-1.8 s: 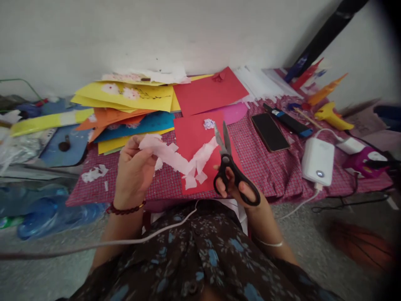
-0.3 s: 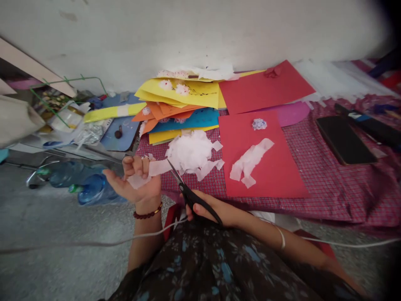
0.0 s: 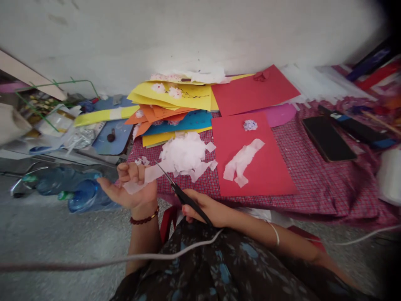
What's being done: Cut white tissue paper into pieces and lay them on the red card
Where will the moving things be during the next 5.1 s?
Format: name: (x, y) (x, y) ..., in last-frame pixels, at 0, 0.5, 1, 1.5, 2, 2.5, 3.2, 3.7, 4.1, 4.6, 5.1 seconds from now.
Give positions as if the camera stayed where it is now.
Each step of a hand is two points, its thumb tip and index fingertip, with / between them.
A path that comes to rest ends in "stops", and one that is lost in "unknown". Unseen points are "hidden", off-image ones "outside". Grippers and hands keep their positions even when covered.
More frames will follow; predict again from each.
black-handled scissors: (178, 191) (182, 185) (182, 181) (181, 177) (175, 177) (175, 171) (180, 177) (184, 170) (184, 173) (185, 171) (185, 170)
white tissue paper strip: (144, 177) (148, 172) (150, 170) (141, 166) (145, 165) (150, 162) (154, 157) (162, 151) (164, 159) stops
left hand: (84, 180)/(126, 170) (89, 173)/(131, 164) (95, 170)/(134, 161) (88, 168)/(124, 157) (100, 166)/(138, 156) (113, 160)/(145, 154) (116, 140)/(145, 140) (146, 140)/(157, 136) (163, 151)/(158, 156) stops
right hand: (183, 209)/(177, 202) (186, 198)/(182, 197) (185, 194)/(182, 195) (191, 187)/(182, 190) (186, 189)/(177, 192) (182, 180)/(176, 185) (190, 190)/(181, 190) (191, 183)/(183, 183) (185, 187)/(182, 179) (187, 185)/(182, 180) (187, 182)/(184, 181)

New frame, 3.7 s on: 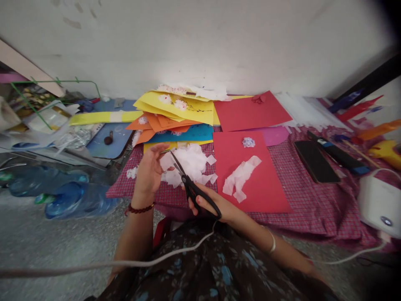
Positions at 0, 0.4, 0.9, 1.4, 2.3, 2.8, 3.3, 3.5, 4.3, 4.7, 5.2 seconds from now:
white tissue paper strip: (166, 161) (167, 169) (169, 169) (168, 167) (163, 157) (165, 163) (167, 161) (166, 163) (165, 164) (167, 162) (170, 161)
left hand: (152, 150)/(162, 146) (168, 162)/(161, 166) (169, 162)/(160, 168) (169, 159)/(161, 165) (165, 160)/(160, 161) (171, 166)/(164, 170) (167, 163)/(164, 165) (164, 161)/(164, 167) (173, 170)/(164, 165) (174, 167)/(165, 163) (172, 167)/(171, 156)
right hand: (195, 198)/(184, 195) (189, 201)/(183, 191) (191, 199)/(183, 192) (191, 196)/(185, 193) (191, 198)/(182, 196) (189, 200)/(182, 195) (192, 195)/(184, 195) (193, 197)/(184, 195) (190, 201)/(184, 195) (190, 197)/(186, 195) (201, 191)/(182, 199)

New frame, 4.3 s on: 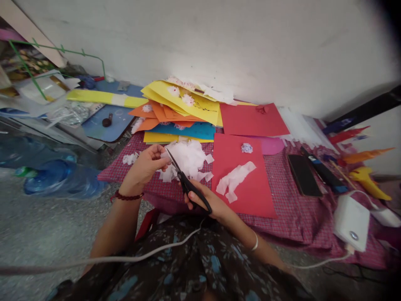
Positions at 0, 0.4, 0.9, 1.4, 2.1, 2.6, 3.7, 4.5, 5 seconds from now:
black-handled scissors: (184, 179) (184, 177) (184, 175) (225, 172) (244, 194) (215, 198) (193, 180) (192, 178) (194, 176)
white tissue paper strip: (202, 176) (202, 176) (202, 176) (202, 176) hidden hidden (166, 166) (172, 156) (174, 156)
left hand: (173, 161)/(164, 155) (174, 159)/(166, 154) (172, 158)/(172, 148) (179, 144)/(181, 137) (200, 170)/(199, 174) unknown
right hand: (187, 193)/(179, 187) (187, 190)/(181, 188) (199, 185)/(177, 191) (241, 188)/(213, 181) (263, 218)/(233, 201) (229, 228)/(210, 200) (200, 195)/(191, 191) (201, 196)/(189, 188) (199, 190)/(190, 187)

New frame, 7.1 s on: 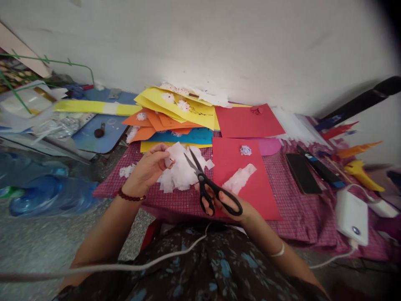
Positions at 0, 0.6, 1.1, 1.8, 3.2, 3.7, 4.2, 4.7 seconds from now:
black-handled scissors: (202, 179) (196, 180) (199, 176) (196, 180) (193, 176) (199, 174) (196, 178) (195, 175)
white tissue paper strip: (174, 154) (177, 161) (177, 160) (170, 155) (179, 161) (173, 150) (179, 159) (179, 157)
left hand: (171, 155)/(167, 151) (177, 162)/(173, 158) (178, 162)/(175, 158) (169, 155)/(164, 151) (182, 163)/(175, 162) (172, 153)/(166, 152) (182, 160)/(175, 160) (181, 158)/(175, 158)
right hand: (220, 194)/(199, 193) (208, 196)/(196, 195) (207, 189)/(197, 189) (211, 196)/(192, 195) (208, 191)/(191, 192) (218, 187)/(195, 189) (207, 194)/(199, 195) (207, 189)/(194, 191)

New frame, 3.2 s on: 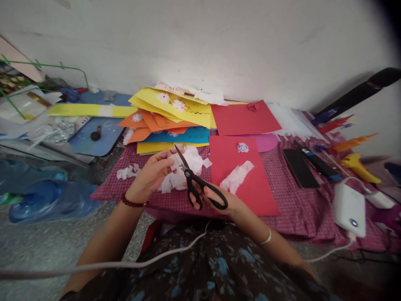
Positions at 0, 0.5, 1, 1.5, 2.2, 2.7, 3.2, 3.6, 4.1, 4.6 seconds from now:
black-handled scissors: (190, 176) (196, 173) (193, 177) (192, 174) (230, 171) (258, 187) (283, 184) (285, 186) (282, 186) (275, 183)
white tissue paper strip: (175, 161) (169, 150) (175, 158) (175, 156) hidden hidden hidden hidden hidden hidden
white tissue paper strip: (238, 175) (238, 175) (238, 175) (238, 175) (238, 175) (238, 175) (238, 175) (241, 177) (257, 162) (240, 150)
left hand: (178, 162)/(171, 162) (168, 153)/(161, 153) (178, 160)/(171, 160) (177, 158)/(171, 158) (170, 160)/(173, 152) (207, 179)/(208, 176) (235, 177)/(234, 179) (242, 171)/(240, 173) (254, 158)/(250, 158) (241, 140)/(234, 144)
right hand: (204, 189)/(189, 191) (214, 185)/(193, 188) (203, 193)/(197, 194) (203, 187)/(192, 190) (254, 184)/(222, 187) (284, 211)/(248, 198) (299, 202)/(269, 191) (298, 204)/(271, 194) (294, 204)/(268, 195) (289, 205)/(259, 189)

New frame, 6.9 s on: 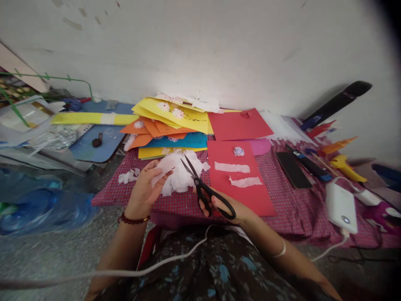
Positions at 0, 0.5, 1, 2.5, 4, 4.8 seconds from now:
white tissue paper strip: (165, 168) (178, 169) (179, 166) (176, 155) (179, 164) (174, 162)
left hand: (164, 169)/(158, 164) (180, 172)/(172, 170) (181, 169)/(174, 166) (178, 155)/(174, 153) (184, 173)/(185, 158) (175, 164)/(172, 154)

